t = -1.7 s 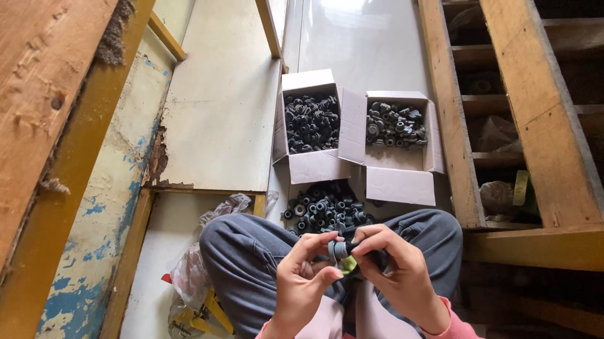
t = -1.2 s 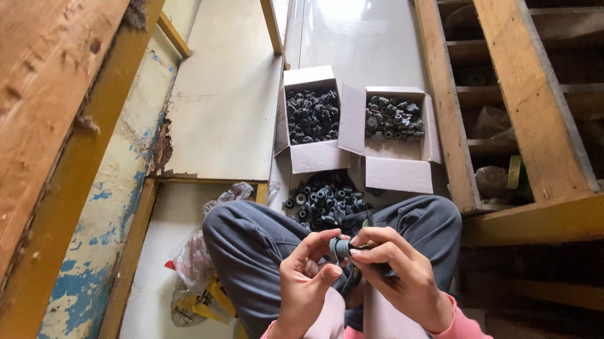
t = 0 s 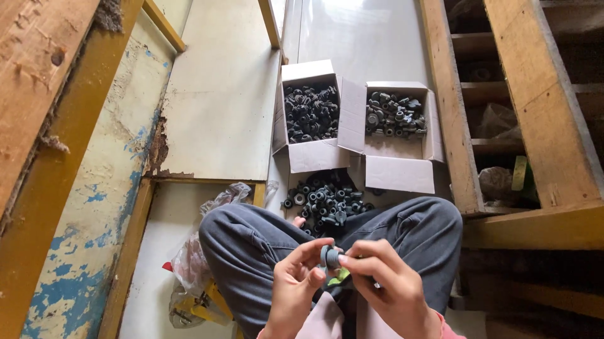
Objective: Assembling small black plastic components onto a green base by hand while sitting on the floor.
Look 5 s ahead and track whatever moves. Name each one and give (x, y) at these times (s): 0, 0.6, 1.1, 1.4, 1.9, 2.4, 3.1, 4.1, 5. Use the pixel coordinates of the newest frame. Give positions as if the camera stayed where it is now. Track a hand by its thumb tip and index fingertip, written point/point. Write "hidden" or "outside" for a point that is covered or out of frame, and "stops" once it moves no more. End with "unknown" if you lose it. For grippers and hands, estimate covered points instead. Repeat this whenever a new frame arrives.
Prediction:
black and green cloth: (347, 273) (352, 270) (363, 260) (353, 267) (358, 235) (365, 220) (344, 229) (348, 217) (358, 215)
gray threaded plastic fitting: (331, 257) (341, 254) (339, 258) (344, 257) (327, 234) (332, 222) (323, 215) (327, 218) (336, 210)
left hand: (321, 273)/(332, 241) (333, 262)/(341, 252) (341, 275)/(337, 240) (335, 259)/(344, 255) (320, 250)/(326, 221) (328, 239)/(328, 210) (331, 231)/(314, 208) (326, 237)/(322, 215) (325, 212)/(326, 202)
right hand: (352, 269)/(345, 263) (351, 261)/(359, 238) (356, 268)/(363, 251) (351, 263)/(355, 235) (373, 231)/(374, 224) (377, 194)/(376, 188) (342, 233)/(347, 223) (350, 228)/(353, 222) (381, 218)/(383, 207)

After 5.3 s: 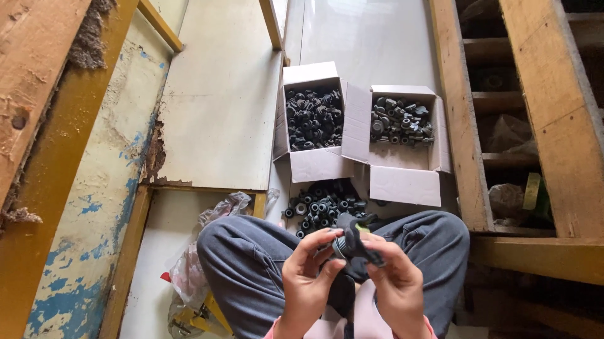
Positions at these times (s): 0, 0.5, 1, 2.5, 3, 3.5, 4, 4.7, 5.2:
black and green cloth: (355, 245) (342, 249) (349, 253) (354, 260) (353, 256) (349, 247) (350, 248) (359, 243) (358, 235)
gray threaded plastic fitting: (340, 247) (354, 241) (363, 242) (340, 252) (344, 261) (336, 239) (321, 220) hidden hidden
left hand: (340, 260)/(334, 237) (349, 262)/(340, 238) (341, 262)/(337, 261) (333, 260)/(334, 242) (338, 271)/(340, 259) (327, 247)/(328, 238) (319, 219)/(318, 217) (364, 176)/(362, 170) (370, 141)/(376, 137)
right hand: (370, 263)/(363, 248) (362, 242)/(356, 229) (376, 239)/(374, 230) (371, 263)/(374, 260) (372, 257)/(358, 254) (346, 246)/(350, 236) (358, 231)/(356, 224) (371, 230)/(364, 220) unknown

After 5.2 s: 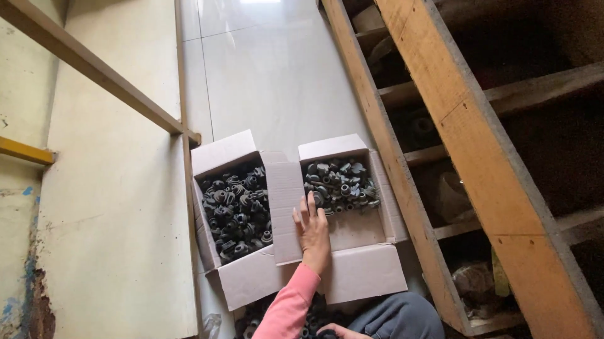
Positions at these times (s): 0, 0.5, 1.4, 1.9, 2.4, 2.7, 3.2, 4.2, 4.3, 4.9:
gray threaded plastic fitting: (314, 199) (326, 244) outside outside outside outside outside outside outside outside
left hand: (315, 220)/(320, 214) (325, 257)/(320, 261) outside outside outside outside outside outside outside outside

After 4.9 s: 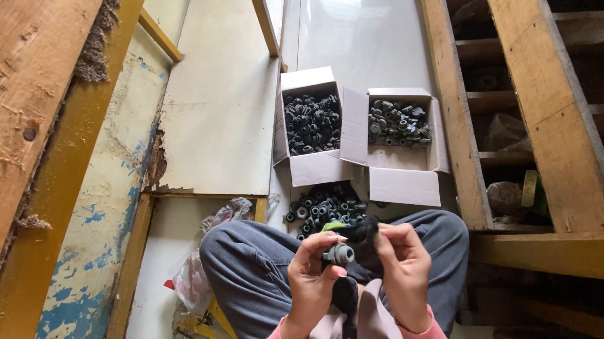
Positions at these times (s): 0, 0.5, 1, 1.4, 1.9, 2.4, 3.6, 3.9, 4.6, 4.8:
black and green cloth: (351, 233) (340, 241) (343, 242) (341, 251) (343, 253) (342, 250) (342, 255) (350, 259) (340, 256) (344, 262)
gray threaded plastic fitting: (341, 253) (343, 254) (342, 255) (328, 250) (333, 253) (336, 254) (342, 267) (345, 268) (334, 270) (339, 270)
left hand: (342, 269)/(334, 241) (350, 261)/(342, 244) (346, 260)/(341, 247) (331, 260)/(341, 234) (331, 259)/(328, 242) (337, 259)/(331, 247) (337, 273)/(340, 265) (352, 291)/(336, 231) (332, 281)/(336, 260) (331, 277)/(340, 258)
right hand: (379, 236)/(378, 238) (354, 242)/(354, 241) (352, 245)/(353, 243) (346, 264)/(336, 242) (343, 257)/(344, 247) (349, 255)/(345, 244) (353, 283)/(340, 283) (357, 276)/(356, 263) (347, 277)/(343, 264) (343, 282)/(355, 268)

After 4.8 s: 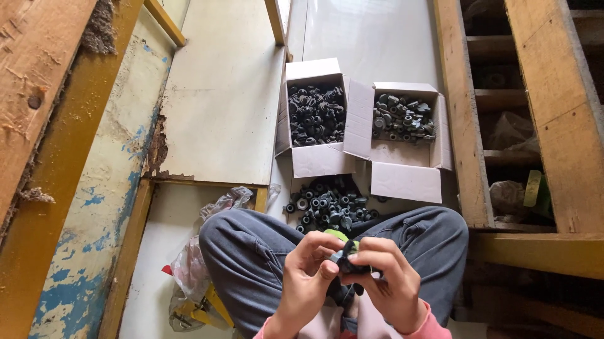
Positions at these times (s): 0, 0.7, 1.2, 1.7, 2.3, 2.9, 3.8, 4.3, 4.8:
black and green cloth: (345, 252) (348, 246) (342, 243) (347, 244) (340, 244) (342, 239) (358, 238) (350, 250) (346, 245)
gray threaded plastic fitting: (341, 259) (347, 262) (342, 254) (344, 253) (342, 270) (344, 262) (347, 250) (339, 243) (350, 242)
left hand: (334, 266)/(342, 248) (349, 266)/(350, 256) (340, 254)/(343, 254) (339, 256)/(342, 257) (341, 255)/(338, 268) (336, 258)/(341, 256) (337, 248)/(341, 244) (346, 252)/(340, 226) (348, 253)/(339, 240)
right hand: (344, 272)/(357, 258) (366, 266)/(354, 257) (362, 259)/(349, 259) (358, 255)/(348, 259) (349, 279)/(349, 263) (346, 274)/(353, 253) (371, 252)/(372, 234) (360, 245)/(361, 244) (367, 248)/(370, 243)

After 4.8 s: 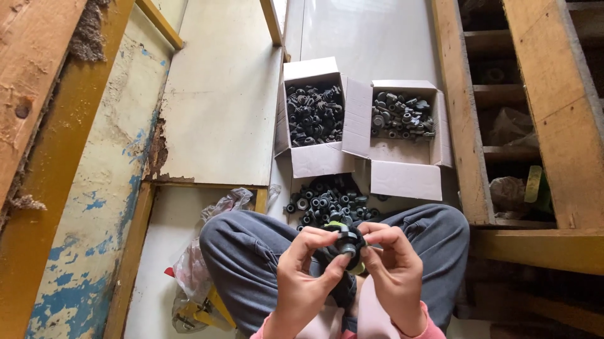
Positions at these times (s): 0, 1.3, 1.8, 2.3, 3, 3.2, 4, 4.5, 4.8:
black and green cloth: (343, 247) (340, 268) (331, 239) (338, 235) (342, 242) (338, 265) (360, 242) (350, 252) (352, 248)
gray threaded plastic fitting: (347, 244) (331, 249) (330, 252) (332, 246) (334, 252) (330, 250) (349, 243) (335, 245) (338, 244)
left hand: (344, 255)/(335, 241) (341, 261)/(308, 223) (332, 260)/(313, 241) (326, 253)/(323, 228) (329, 253)/(330, 235) (323, 259)/(321, 234) (341, 275)/(332, 219) (334, 256)/(330, 237) (338, 252)/(332, 237)
right hand: (365, 250)/(368, 244) (346, 253)/(348, 246) (347, 261)/(354, 258) (346, 255)/(354, 262) (354, 255)/(344, 244) (345, 255)/(335, 240) (381, 239)/(371, 240) (360, 249)/(349, 238) (363, 254)/(355, 247)

